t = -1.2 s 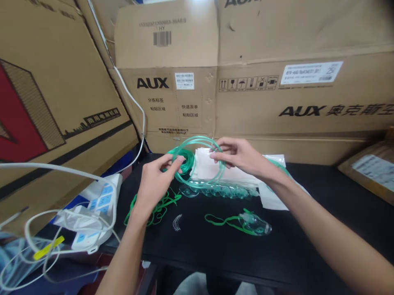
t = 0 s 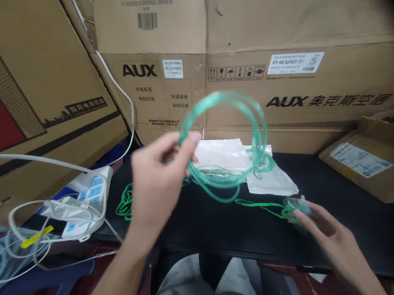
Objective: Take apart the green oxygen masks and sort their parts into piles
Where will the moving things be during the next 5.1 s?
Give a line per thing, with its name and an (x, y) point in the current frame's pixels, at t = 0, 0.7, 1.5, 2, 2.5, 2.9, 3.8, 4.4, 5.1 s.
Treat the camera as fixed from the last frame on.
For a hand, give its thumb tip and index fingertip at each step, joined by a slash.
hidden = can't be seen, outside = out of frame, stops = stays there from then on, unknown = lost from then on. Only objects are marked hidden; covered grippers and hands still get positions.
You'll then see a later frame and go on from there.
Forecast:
coiled green oxygen tube: (223, 143) (227, 210) (216, 211) (216, 210) (211, 208) (210, 205) stops
green oxygen mask with strap: (298, 211) (287, 210) (287, 210) (288, 208) (286, 207) (239, 226) (234, 221) (230, 219) (232, 218)
left hand: (198, 142)/(196, 162) (197, 184)/(195, 186) (193, 232)/(202, 233) (205, 225)/(208, 223) (212, 227)/(217, 223) (212, 225)/(217, 219) (213, 223)/(219, 221) (209, 219)/(217, 215) (208, 213)/(215, 212)
right hand: (292, 211)/(291, 204) (242, 240)/(235, 227) (218, 238)/(214, 236) (288, 212)/(297, 196) (277, 222)/(276, 205) (238, 237)/(233, 218) (232, 234)/(227, 214) (227, 227)/(223, 212) (223, 219)/(226, 223)

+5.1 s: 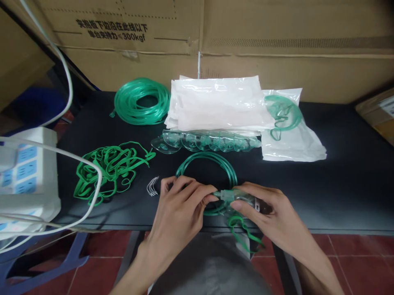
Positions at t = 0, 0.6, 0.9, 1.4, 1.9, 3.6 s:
coiled green oxygen tube: (207, 180) (207, 182) (207, 181) (207, 183) (207, 187) (241, 261)
left hand: (206, 193)/(217, 194) (205, 193)/(215, 199) (201, 199)/(210, 208) (204, 194)/(213, 206) (207, 199)/(216, 197) (229, 201)/(249, 208)
right hand: (229, 203)/(231, 204) (228, 202)/(226, 197) (224, 208)/(221, 195) (225, 205)/(221, 194) (225, 206)/(221, 191) unknown

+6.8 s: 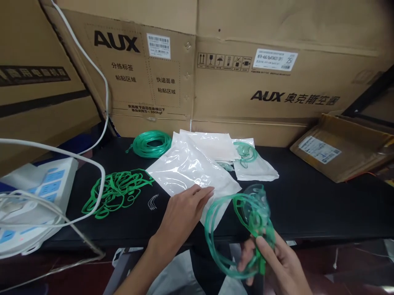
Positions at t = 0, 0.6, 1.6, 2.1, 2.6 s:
coiled green oxygen tube: (235, 236) (225, 256) (242, 227) (224, 227) (212, 225)
green oxygen mask with strap: (255, 205) (231, 214) (222, 198) (209, 198) (203, 196)
white and clear plastic pouch: (191, 173) (195, 177) (204, 181) (187, 189) (182, 187)
left hand: (208, 196)/(214, 191) (215, 204)/(224, 192) (229, 227)/(240, 215) (222, 225)/(231, 210) (211, 218)/(218, 219)
right hand: (252, 233)/(245, 240) (234, 240)/(232, 238) (244, 232)/(239, 231) (237, 233)/(232, 216) (233, 239)/(228, 218)

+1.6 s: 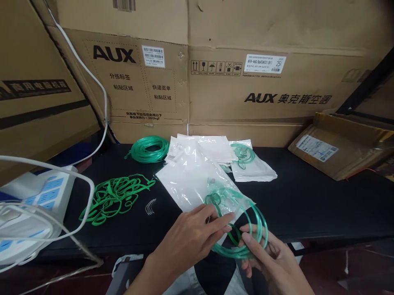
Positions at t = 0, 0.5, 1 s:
coiled green oxygen tube: (239, 227) (221, 229) (209, 227)
green oxygen mask with strap: (219, 199) (206, 199) (199, 198)
white and clear plastic pouch: (200, 182) (183, 191) (178, 190)
left hand: (226, 228)/(236, 216) (220, 227)/(228, 210) (208, 220)/(215, 220)
right hand: (241, 232)/(237, 232) (234, 234)/(230, 217) (230, 240)/(226, 220)

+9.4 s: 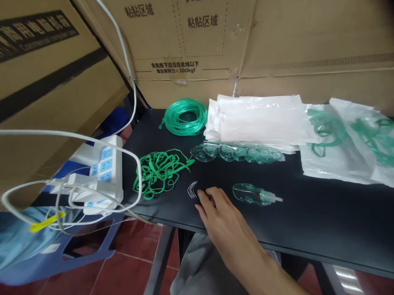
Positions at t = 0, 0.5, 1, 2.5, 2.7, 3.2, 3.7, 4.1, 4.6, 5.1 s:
green oxygen mask without strap: (254, 195) (254, 195) (254, 195) (250, 197) (252, 202) (252, 206) (251, 208) (252, 206) (261, 202) (265, 204)
curved metal nose clip: (195, 191) (195, 190) (197, 191) (227, 192) (236, 198) (240, 202) (244, 204) (240, 202) (245, 191) (250, 189)
right hand: (213, 217)/(196, 196) (207, 202)/(194, 198) (206, 196)/(195, 202) (256, 204)/(247, 187) (254, 210)/(244, 191) (254, 215)/(242, 192) (252, 215)/(240, 192) (256, 212)/(243, 190) (259, 210)/(250, 192) (264, 211)/(257, 196)

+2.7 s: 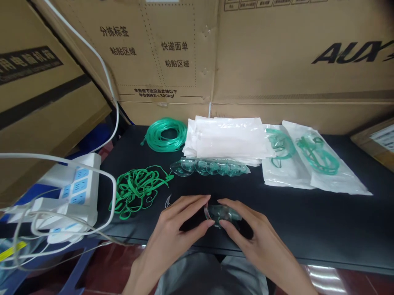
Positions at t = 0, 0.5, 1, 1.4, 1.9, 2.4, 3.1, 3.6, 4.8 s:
green oxygen mask without strap: (223, 214) (222, 217) (220, 219) (222, 218) (231, 213) (232, 214) (230, 215) (235, 223) (233, 227)
curved metal nose clip: (207, 211) (211, 214) (213, 217) (211, 215) (217, 204) (220, 201) (224, 213) (229, 221) (230, 223)
left hand: (208, 220)/(213, 198) (211, 223)/(216, 200) (211, 223)/(218, 201) (209, 223)/(217, 200) (214, 206)/(211, 198) (221, 207)/(224, 216) (223, 217)/(225, 221) (229, 224)/(231, 215) (228, 225)/(225, 231)
right hand: (223, 221)/(216, 204) (222, 225)/(213, 206) (220, 226)/(212, 205) (223, 223)/(214, 204) (227, 221)/(221, 204) (230, 221)/(224, 208) (232, 220)/(228, 207) (232, 218)/(232, 215) (233, 226)/(232, 228)

